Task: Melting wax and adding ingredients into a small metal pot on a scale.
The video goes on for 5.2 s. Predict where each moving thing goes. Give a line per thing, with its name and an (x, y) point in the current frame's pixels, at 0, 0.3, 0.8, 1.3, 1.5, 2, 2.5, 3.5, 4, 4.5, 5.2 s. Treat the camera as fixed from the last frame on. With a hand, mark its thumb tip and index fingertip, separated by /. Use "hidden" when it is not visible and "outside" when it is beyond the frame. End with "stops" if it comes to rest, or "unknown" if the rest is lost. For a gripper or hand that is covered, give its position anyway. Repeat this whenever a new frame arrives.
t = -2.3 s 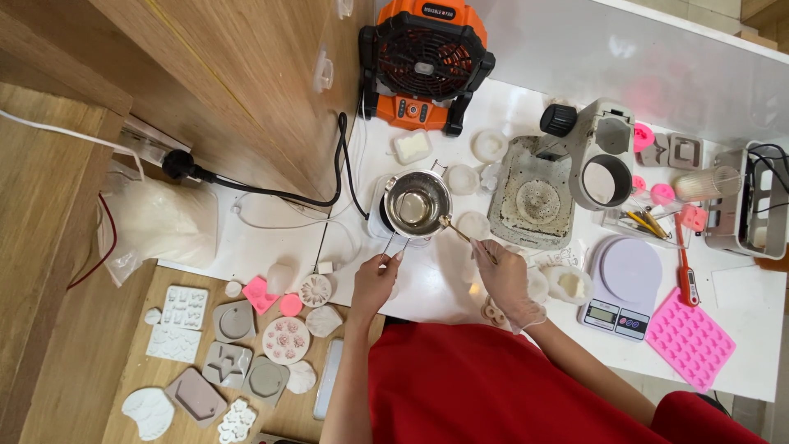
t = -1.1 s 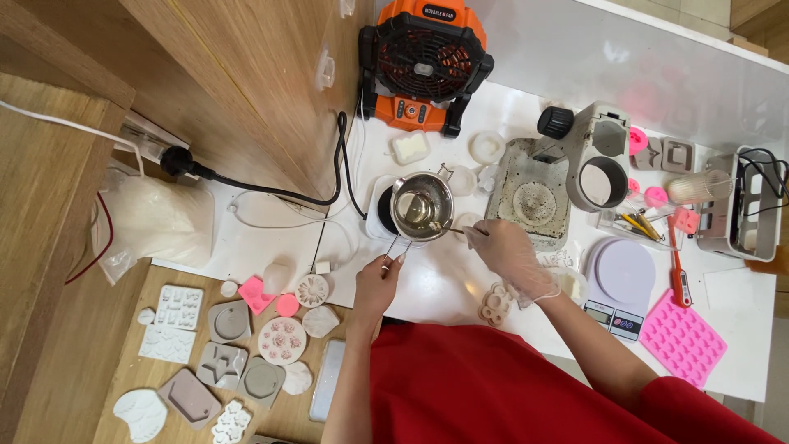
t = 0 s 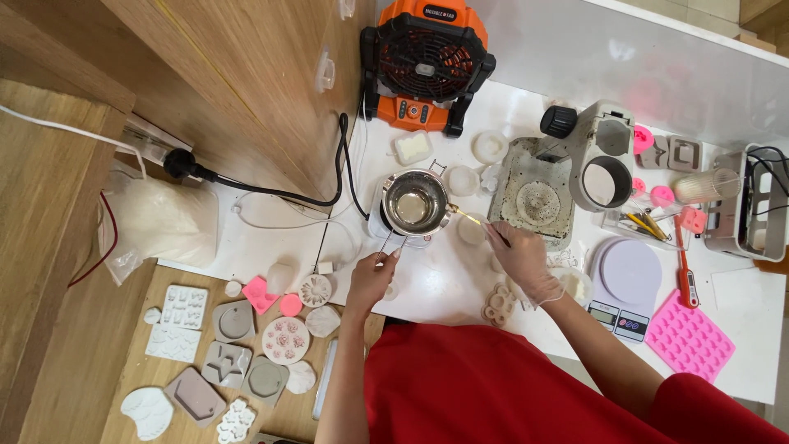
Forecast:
gold stirring spoon: (470, 218) (465, 223) (458, 232) (454, 232) (439, 219) (437, 199) (435, 186) stops
left hand: (396, 255)/(394, 273) (395, 255)/(394, 272) (394, 254)/(392, 272) (394, 253)/(391, 270) (392, 253)/(389, 271) (389, 250)/(382, 265) (386, 251)/(377, 266) (382, 253)/(367, 229) stops
right hand: (485, 229)/(490, 230) (483, 234)/(486, 237) (472, 246)/(471, 253) (465, 242)/(470, 243) (449, 229)/(449, 224) (450, 201)/(452, 196) (453, 180)/(447, 177) (450, 174)/(439, 176) (454, 171)/(439, 176) (447, 176)/(433, 182) (453, 171)/(439, 176)

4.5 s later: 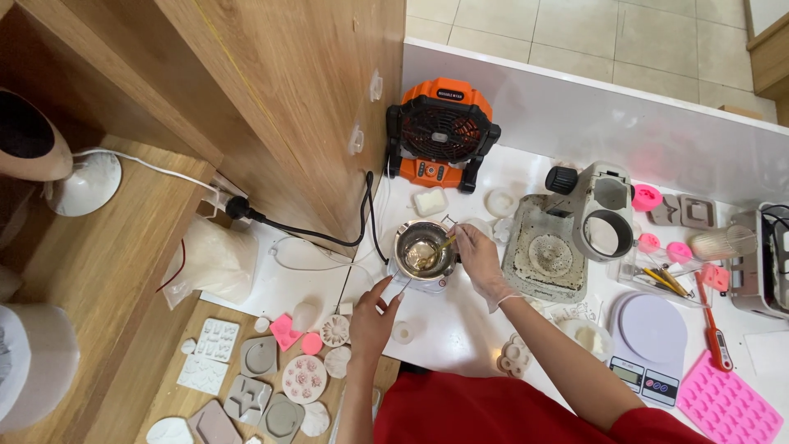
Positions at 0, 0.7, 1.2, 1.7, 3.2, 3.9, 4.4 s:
left hand: (401, 298)/(390, 279) (399, 300)/(388, 281) (397, 300)/(385, 276) (395, 303)/(390, 279) (395, 301)/(390, 279) (395, 303)/(387, 283) (398, 305)/(393, 301)
right hand: (457, 231)/(445, 236) (462, 226)/(449, 230) (455, 234)/(445, 238) (456, 232)/(446, 235) (458, 228)/(448, 236) (452, 230)/(442, 237) (474, 234)/(463, 244)

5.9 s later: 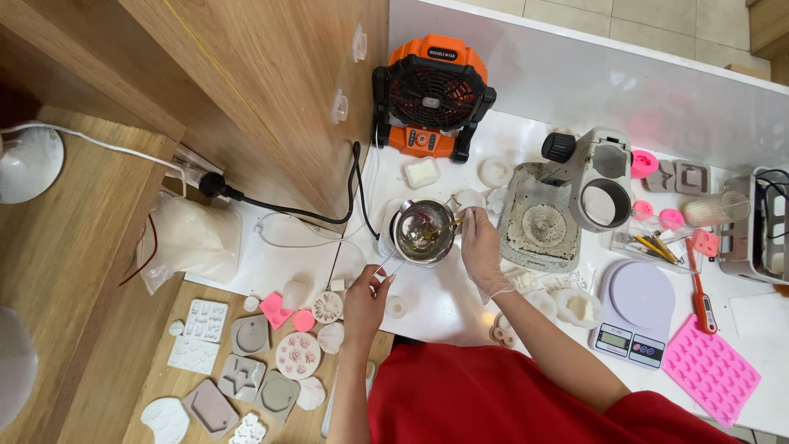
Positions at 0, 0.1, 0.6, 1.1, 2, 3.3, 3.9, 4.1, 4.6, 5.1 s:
gold stirring spoon: (448, 228) (447, 229) (446, 227) (446, 227) (439, 207) (426, 215) (437, 218) stops
left hand: (391, 280)/(385, 278) (391, 280)/(385, 277) (391, 280)/(385, 278) (390, 279)/(383, 274) (392, 276)/(382, 256) stops
right hand: (469, 210)/(458, 219) (467, 210)/(456, 221) (471, 209)/(460, 218) (466, 211)/(457, 219) (454, 201)/(444, 205) (436, 209)/(431, 214) (449, 215)/(449, 206) (449, 211)/(447, 204) (444, 209)/(439, 205) (451, 202)/(443, 206)

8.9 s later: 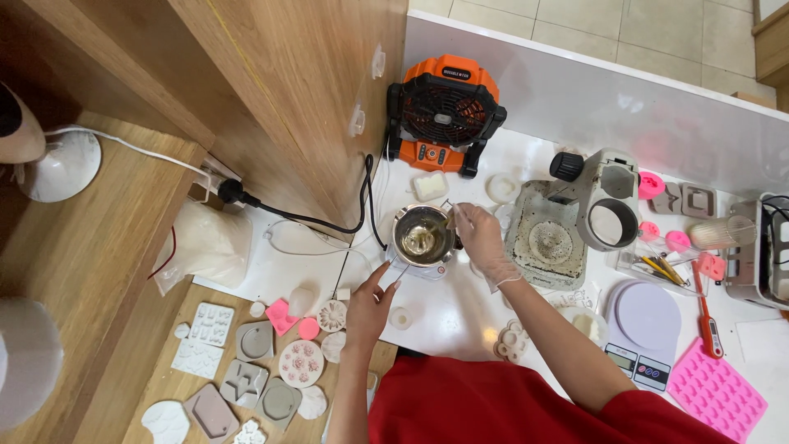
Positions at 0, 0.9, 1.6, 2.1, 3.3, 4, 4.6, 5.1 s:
gold stirring spoon: (446, 218) (438, 213) (443, 222) (450, 210) (436, 215) (436, 222) (431, 229) (439, 228)
right hand: (453, 210)/(449, 213) (442, 213)/(437, 215) (451, 218)/(444, 224) (459, 204)/(452, 203) (442, 213)/(437, 214) (444, 212)/(444, 217) (432, 220)/(431, 222) (448, 220)/(444, 223)

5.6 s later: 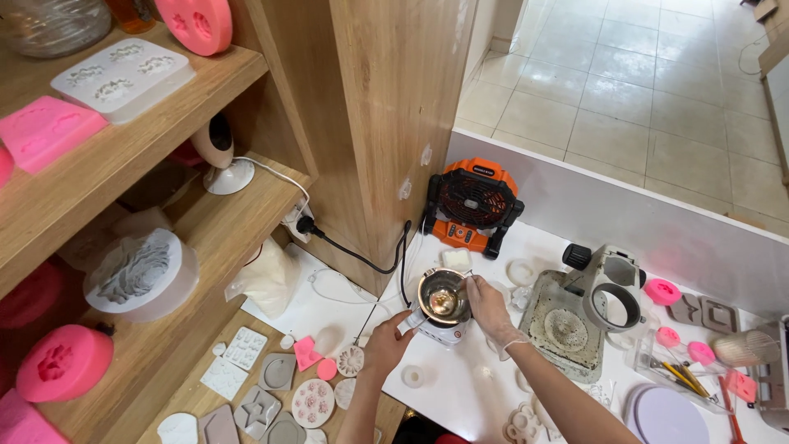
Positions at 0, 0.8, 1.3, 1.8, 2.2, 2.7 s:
gold stirring spoon: (459, 289) (469, 288) (473, 293) stops
left hand: (412, 332)/(410, 313) (419, 334)/(413, 312) (428, 342)/(422, 324) (420, 325)/(407, 302) (419, 335)/(409, 314) (404, 288)/(405, 251)
right hand: (468, 280)/(460, 289) (477, 284)/(471, 288) (480, 288)/(477, 291) (483, 291)/(479, 297) (487, 284)/(484, 286) (489, 293)/(488, 293)

